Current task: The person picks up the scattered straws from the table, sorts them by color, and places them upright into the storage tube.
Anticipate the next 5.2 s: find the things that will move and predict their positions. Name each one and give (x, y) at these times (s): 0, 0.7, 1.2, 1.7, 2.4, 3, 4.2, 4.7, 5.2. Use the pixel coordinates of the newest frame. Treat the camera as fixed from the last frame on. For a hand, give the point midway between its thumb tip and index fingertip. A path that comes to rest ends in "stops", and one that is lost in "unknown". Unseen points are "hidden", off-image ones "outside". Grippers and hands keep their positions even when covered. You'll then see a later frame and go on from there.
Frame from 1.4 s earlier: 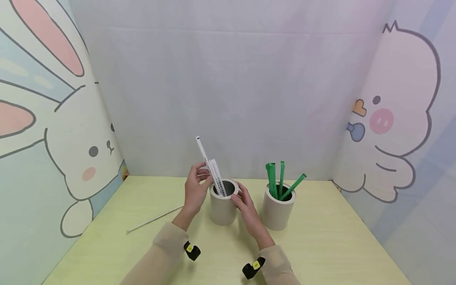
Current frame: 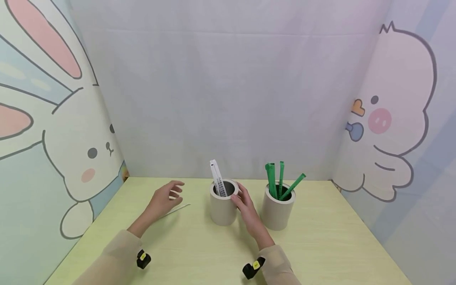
white paper-wrapped straw: (164, 215) (164, 215) (164, 215) (164, 213) (179, 196) (192, 191) (201, 158) (206, 166) (210, 174)
left hand: (180, 193) (164, 213) (165, 217) (166, 213) (179, 195) (191, 183) (196, 150) (200, 159) (204, 167)

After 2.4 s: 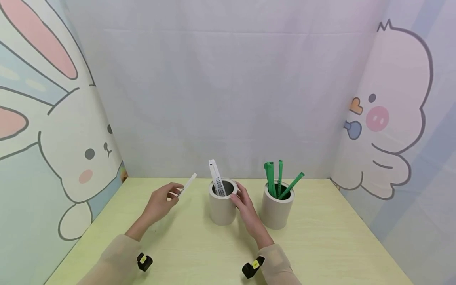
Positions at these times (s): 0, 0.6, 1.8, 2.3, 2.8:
white paper-wrapped straw: (178, 196) (190, 191) (199, 157) (204, 166) (209, 174)
left hand: (178, 195) (190, 183) (195, 150) (199, 159) (203, 167)

